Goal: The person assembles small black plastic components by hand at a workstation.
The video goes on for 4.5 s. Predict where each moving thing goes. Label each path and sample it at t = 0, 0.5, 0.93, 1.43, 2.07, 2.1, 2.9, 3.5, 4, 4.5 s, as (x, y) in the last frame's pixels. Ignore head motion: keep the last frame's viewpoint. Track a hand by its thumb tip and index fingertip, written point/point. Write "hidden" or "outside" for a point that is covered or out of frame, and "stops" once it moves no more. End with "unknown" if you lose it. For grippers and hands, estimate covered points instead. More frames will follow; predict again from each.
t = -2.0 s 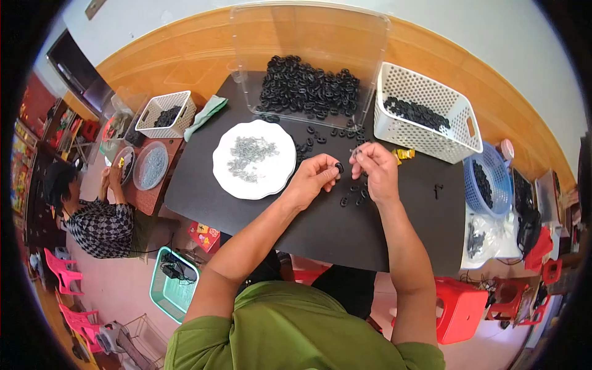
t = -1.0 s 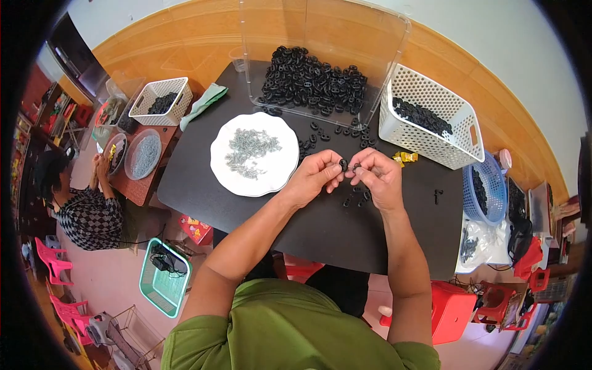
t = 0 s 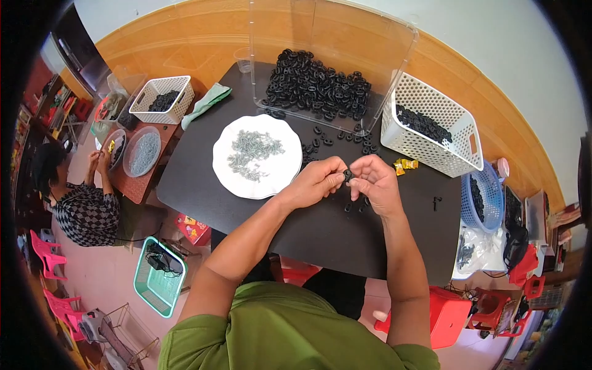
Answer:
black plastic oval ring: (347, 175) (347, 183) (355, 179) (437, 113) hidden hidden hidden hidden hidden hidden
left hand: (342, 175)/(341, 179) (343, 182)/(340, 189) (352, 179)/(348, 186) (332, 151)/(335, 160) (372, 218)/(361, 213) (373, 222)/(362, 217) (363, 213)/(355, 211) (333, 165)/(333, 164) stops
right hand: (352, 179)/(353, 176) (348, 188)/(345, 177) (356, 187)/(354, 173) (437, 120)/(441, 106) (348, 176)/(351, 167) (348, 177)/(351, 169) (344, 166)/(346, 162) (348, 158)/(351, 154) (345, 162)/(347, 158) (347, 160)/(345, 160)

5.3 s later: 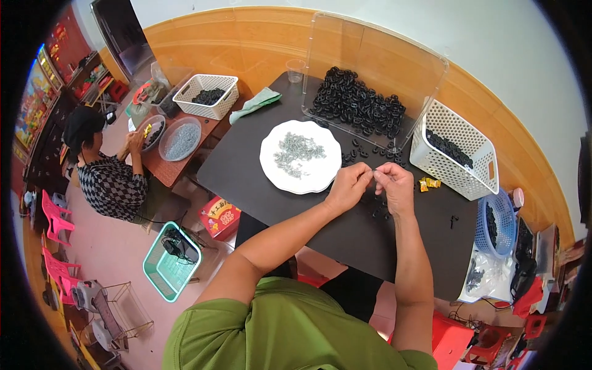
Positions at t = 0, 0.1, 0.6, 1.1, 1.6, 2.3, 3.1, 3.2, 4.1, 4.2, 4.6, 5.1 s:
left hand: (370, 174)/(368, 179) (367, 175)/(364, 178) (296, 158)/(297, 157) (299, 158)/(298, 156) (300, 155)/(299, 152) (307, 167)/(304, 162) (365, 173)/(367, 170) (368, 172)/(369, 172) (367, 173)/(369, 177) (366, 174)/(366, 178) (369, 174)/(371, 176) (359, 203)/(360, 197)
right hand: (375, 173)/(376, 172) (379, 170)/(379, 171) (379, 168)/(380, 171) (380, 168)/(379, 172) (380, 170)/(379, 174) (378, 170)/(378, 174) (376, 172)/(376, 175) (377, 171)/(377, 175) (375, 174)/(376, 179) (373, 175)/(376, 180) (375, 172)/(377, 177) (386, 165)/(387, 171)

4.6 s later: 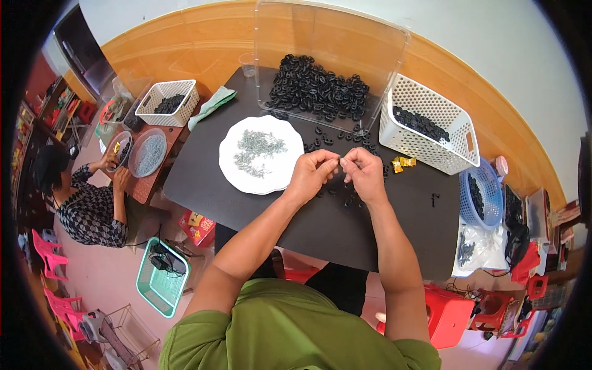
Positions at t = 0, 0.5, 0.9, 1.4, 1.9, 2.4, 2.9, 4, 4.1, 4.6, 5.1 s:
black plastic oval ring: hidden hidden (339, 163) (332, 158) (337, 156) (337, 156) (339, 156) (341, 165) (341, 167) (342, 170) (357, 167)
left hand: (336, 163)/(339, 165) (331, 194)/(331, 188) (337, 163)/(341, 161) (333, 161)/(340, 153) (334, 159)/(339, 163) (334, 158)/(340, 164) (335, 158)/(339, 165) (339, 166)/(332, 178) (339, 167)/(330, 179) (340, 171)/(334, 182) (351, 170)/(351, 180)
right hand: (342, 160)/(345, 165) (353, 151)/(355, 157) (354, 152)/(355, 157) (352, 156)/(350, 161) (352, 156)/(351, 158) (350, 156)/(351, 160) (348, 157)/(351, 162) (344, 172)/(340, 159) (344, 173)/(340, 160) (341, 174)/(341, 165) (359, 172)/(358, 160)

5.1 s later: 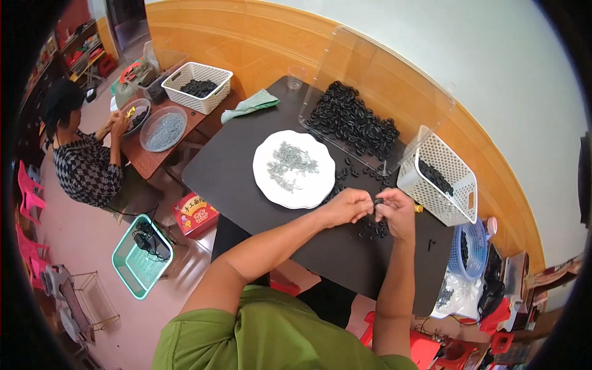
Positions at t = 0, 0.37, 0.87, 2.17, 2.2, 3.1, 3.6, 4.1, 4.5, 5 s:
black plastic oval ring: (377, 203) (400, 192) (392, 191) hidden hidden hidden hidden hidden hidden hidden
small black plastic latch with pin: hidden hidden hidden hidden hidden hidden (364, 186) (373, 199) hidden hidden
left hand: (372, 204)/(370, 213) (377, 227)/(369, 223) (378, 235)/(371, 228) (376, 239)/(369, 235) (376, 239)/(369, 235) (381, 245)/(369, 242) (382, 243)/(373, 240) (369, 202)/(366, 201) (367, 198)/(365, 200) (306, 169)/(306, 168)
right hand: (378, 207)/(380, 197) (397, 196)/(401, 188) (391, 196)/(394, 187) (446, 178)/(449, 170) (445, 178)/(448, 170) (357, 174)/(356, 167) (368, 184)/(367, 181) (376, 200)/(374, 200) (369, 202)/(368, 205) (374, 200)/(374, 203)

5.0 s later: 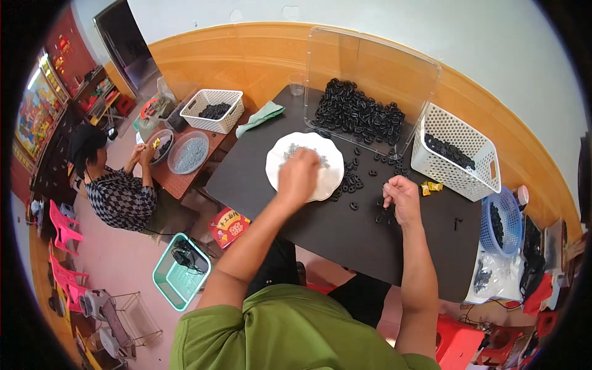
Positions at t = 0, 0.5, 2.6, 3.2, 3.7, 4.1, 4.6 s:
white scalloped plate of metal pins: (304, 166) (304, 166) (304, 158) (301, 158) (303, 158) (303, 157) (300, 151)
left hand: (314, 165)/(314, 164) (305, 167)/(303, 165) (322, 196)/(322, 195) (332, 191)/(333, 189) (325, 186)/(325, 185) (313, 203)/(318, 191) (315, 195)/(319, 185)

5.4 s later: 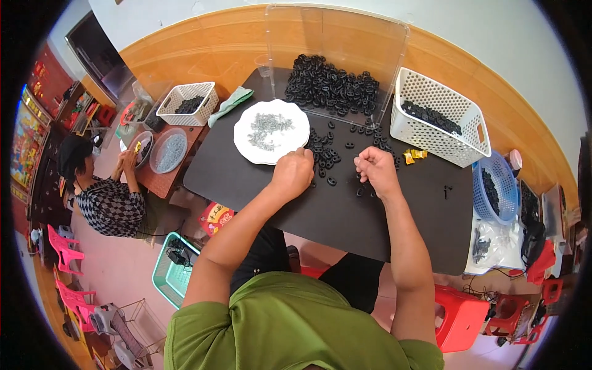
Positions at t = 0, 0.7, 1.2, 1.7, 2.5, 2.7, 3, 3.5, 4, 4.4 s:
black plastic oval ring: (350, 145) (350, 145) (350, 145) (350, 145) (350, 145) (350, 145) (351, 146) (356, 148) (359, 157) (357, 153)
small black plastic latch with pin: hidden (354, 167) (353, 167) (355, 163) (375, 147) (380, 143) (379, 143) (375, 145) (370, 149) (371, 151)
left hand: (307, 166)/(306, 162) (342, 171)/(340, 167) (342, 170)/(340, 166) (347, 163)/(346, 164) (332, 146)/(333, 145) (327, 138)/(327, 137) (344, 147)/(344, 140) (351, 147)/(350, 148) (355, 161)/(358, 156) (354, 154)/(356, 151)
right hand: (355, 160)/(359, 164) (355, 170)/(361, 171) (354, 172)/(360, 173) (355, 165)/(359, 168) (376, 150)/(375, 155) (384, 145)/(382, 149) (384, 144)/(382, 149) (379, 145)/(377, 150) (372, 152)/(369, 154) (374, 152)/(371, 155)

